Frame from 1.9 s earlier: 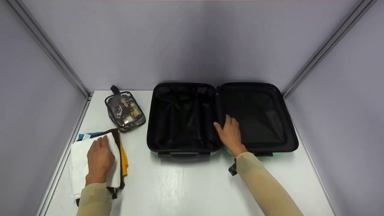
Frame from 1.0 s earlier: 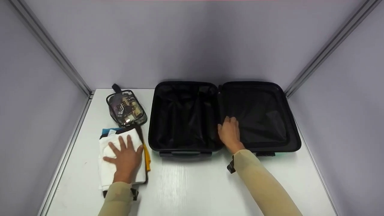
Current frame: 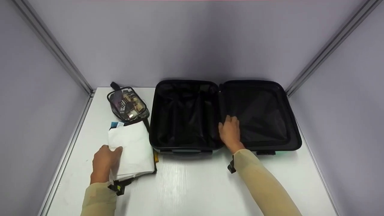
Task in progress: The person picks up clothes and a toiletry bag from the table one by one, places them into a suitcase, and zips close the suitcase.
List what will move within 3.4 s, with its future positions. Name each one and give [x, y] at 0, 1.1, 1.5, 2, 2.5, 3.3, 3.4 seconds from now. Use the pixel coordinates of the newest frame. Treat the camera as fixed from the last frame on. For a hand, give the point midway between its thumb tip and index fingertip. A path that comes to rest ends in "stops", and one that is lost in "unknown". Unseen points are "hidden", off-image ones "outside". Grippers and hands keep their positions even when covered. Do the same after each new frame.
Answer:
white folded garment: [131, 151] [131, 150] [132, 150] [131, 149] [131, 149] [126, 145] [125, 143]
left hand: [112, 149] [113, 150] [116, 148] [117, 144] [121, 145] [113, 139] [114, 136]

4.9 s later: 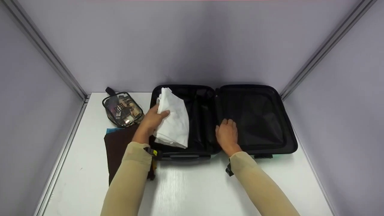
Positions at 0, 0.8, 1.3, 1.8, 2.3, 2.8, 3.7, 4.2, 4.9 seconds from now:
dark brown folded garment: [120, 153] [120, 153] [120, 153] [120, 153] [120, 153] [129, 156] [130, 157] [127, 156] [123, 156]
left hand: [166, 107] [167, 122] [175, 131] [172, 131] [144, 129] [109, 152] [112, 149] stops

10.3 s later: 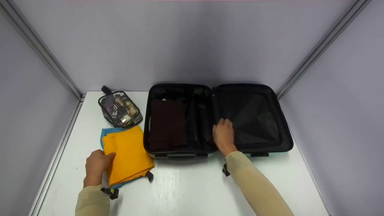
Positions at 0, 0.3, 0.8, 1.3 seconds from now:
left hand: [107, 155] [109, 149] [113, 150] [115, 142]

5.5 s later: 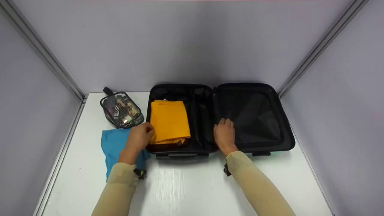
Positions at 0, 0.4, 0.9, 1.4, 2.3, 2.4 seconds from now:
blue folded garment: [122, 155] [122, 155] [125, 156] [128, 156] [120, 149] [120, 147]
left hand: [152, 130] [120, 134] [105, 152] [113, 154] [107, 135] [107, 131]

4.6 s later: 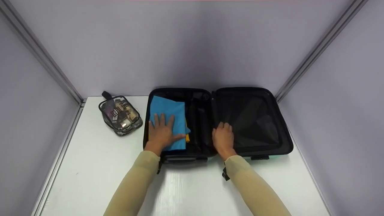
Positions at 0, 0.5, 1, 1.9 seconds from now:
left hand: [176, 123] [175, 126] [170, 127] [135, 119]

